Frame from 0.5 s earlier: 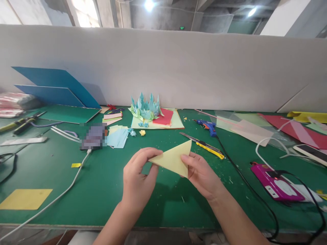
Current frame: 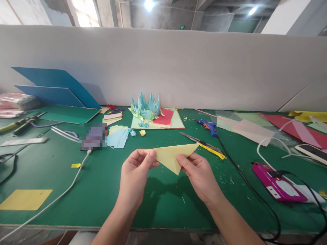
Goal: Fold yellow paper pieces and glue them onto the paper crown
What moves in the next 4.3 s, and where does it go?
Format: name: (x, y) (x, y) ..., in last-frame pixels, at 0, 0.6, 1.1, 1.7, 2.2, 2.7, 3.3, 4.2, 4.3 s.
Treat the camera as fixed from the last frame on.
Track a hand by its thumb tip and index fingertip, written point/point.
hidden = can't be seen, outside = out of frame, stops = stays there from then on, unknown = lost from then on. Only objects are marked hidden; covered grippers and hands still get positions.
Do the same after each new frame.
folded yellow paper: (174, 156) (172, 152) (176, 156) (173, 161) (173, 164) stops
left hand: (156, 150)/(153, 156) (156, 149)/(150, 155) (164, 153)/(158, 149) (163, 151)/(156, 147) (172, 162)/(166, 157) (172, 164)/(166, 156) (170, 164)/(169, 165) (168, 164)/(173, 167) (168, 164)/(173, 167)
right hand: (176, 155)/(173, 153) (189, 147)/(186, 144) (187, 150)/(189, 149) (184, 156)/(187, 151) (182, 162)/(181, 158) (175, 166)/(176, 155) (173, 163)/(173, 160) (177, 162)/(173, 165) (177, 162)/(174, 166)

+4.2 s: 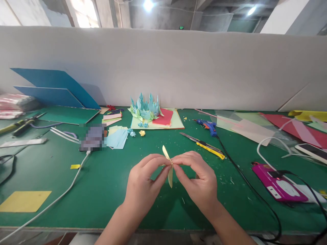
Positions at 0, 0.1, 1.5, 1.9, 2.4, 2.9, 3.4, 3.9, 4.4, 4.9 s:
left hand: (167, 165)/(172, 168) (167, 165)/(172, 168) (168, 162)/(168, 167) (170, 158)/(164, 163) (170, 158)/(165, 161) (166, 159)/(164, 166) (163, 159)/(163, 165) (169, 164)/(162, 158) (169, 162)/(166, 153) (175, 168)/(177, 158)
right hand: (176, 163)/(173, 166) (176, 163)/(173, 167) (174, 163)/(172, 166) (174, 162)/(173, 166) (175, 161)/(173, 165) (174, 162)/(172, 167) (173, 163)/(171, 170) (175, 162)/(172, 166) (178, 158)/(171, 160) (183, 153)/(179, 153)

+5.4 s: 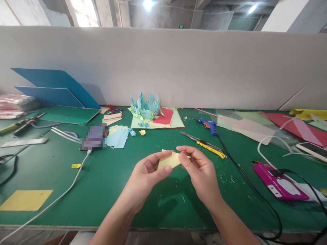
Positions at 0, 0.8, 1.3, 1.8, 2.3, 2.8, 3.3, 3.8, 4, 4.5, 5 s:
folded yellow paper: (170, 160) (169, 161) (170, 160) (171, 162) (170, 164) (168, 165) (163, 164) (162, 164) (162, 162) stops
left hand: (174, 166)/(172, 154) (171, 160)/(166, 155) (169, 163)/(169, 158) (170, 163)/(172, 162) (172, 164)/(174, 162) (174, 164)/(171, 158) (170, 161)/(167, 154) (171, 162)/(167, 154) (171, 163)/(165, 154) (171, 162)/(164, 152) (168, 160)/(162, 151)
right hand: (179, 154)/(176, 151) (177, 160)/(177, 152) (181, 159)/(179, 160) (181, 160)/(177, 162) (177, 162)/(175, 164) (175, 162)/(172, 163) (173, 165)/(163, 155) (176, 165)/(165, 155) (175, 166)/(164, 155) (174, 165)/(162, 155) (174, 166)/(162, 160)

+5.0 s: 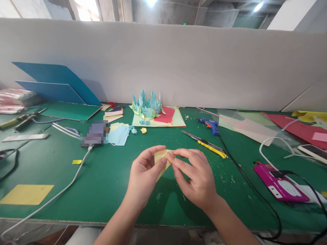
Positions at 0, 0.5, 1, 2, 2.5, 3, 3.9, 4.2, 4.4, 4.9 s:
folded yellow paper: (162, 159) (168, 164) (170, 162) (170, 165) (165, 156) (164, 154) (164, 153) (165, 153) stops
left hand: (171, 157)/(165, 149) (174, 165)/(164, 147) (174, 159)/(159, 147) (173, 157)/(161, 158) (164, 151)/(162, 148) (166, 152)/(159, 149) (170, 158)/(170, 151) (170, 160)/(171, 153) (170, 162)/(173, 156) (170, 159)/(174, 157)
right hand: (177, 164)/(165, 158) (177, 157)/(178, 163) (177, 156)/(178, 161) (174, 159)/(176, 160) (165, 171)/(175, 168) (173, 164)/(173, 167) (176, 161)/(175, 163) (176, 160)/(175, 162) (176, 160)/(173, 162) (174, 161)/(171, 164)

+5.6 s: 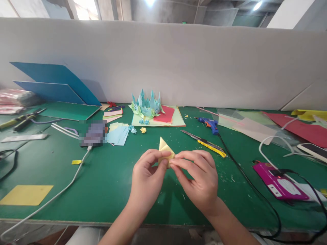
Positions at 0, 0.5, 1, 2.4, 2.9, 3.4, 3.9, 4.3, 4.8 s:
folded yellow paper: (166, 152) (165, 152) (165, 152) (163, 152) (161, 154) (159, 155) (160, 154) (164, 154) (166, 156)
left hand: (170, 159)/(172, 157) (170, 159)/(172, 156) (171, 159)/(171, 155) (167, 161)/(169, 152) (167, 155)/(157, 157) (168, 157)/(163, 152) (167, 158)/(166, 152) (168, 158)/(171, 154) (168, 160)/(172, 154)
right hand: (175, 162)/(170, 164) (174, 162)/(169, 163) (174, 161)/(169, 164) (173, 160)/(169, 160) (170, 164)/(171, 170) (170, 165)/(169, 167) (172, 162)/(169, 164) (172, 160)/(173, 166) (171, 158)/(175, 158)

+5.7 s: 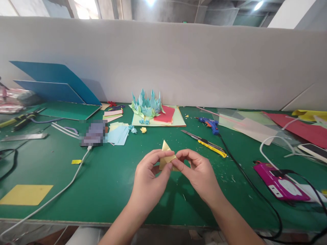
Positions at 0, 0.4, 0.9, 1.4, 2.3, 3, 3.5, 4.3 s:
folded yellow paper: (168, 158) (169, 159) (171, 162) (169, 156) (169, 153) (177, 160) (175, 162) (177, 166)
left hand: (172, 163)/(174, 155) (172, 163)/(175, 156) (176, 167)/(175, 159) (171, 161)/(169, 157) (177, 161)/(161, 156) (166, 147)/(175, 154) (175, 158)/(171, 157) (178, 162)/(176, 162)
right hand: (172, 159)/(174, 162) (173, 159)/(175, 163) (176, 159)/(178, 165) (170, 162)/(172, 167) (176, 159)/(177, 165) (189, 166)/(180, 167) (190, 173)/(178, 160) (185, 168)/(178, 155)

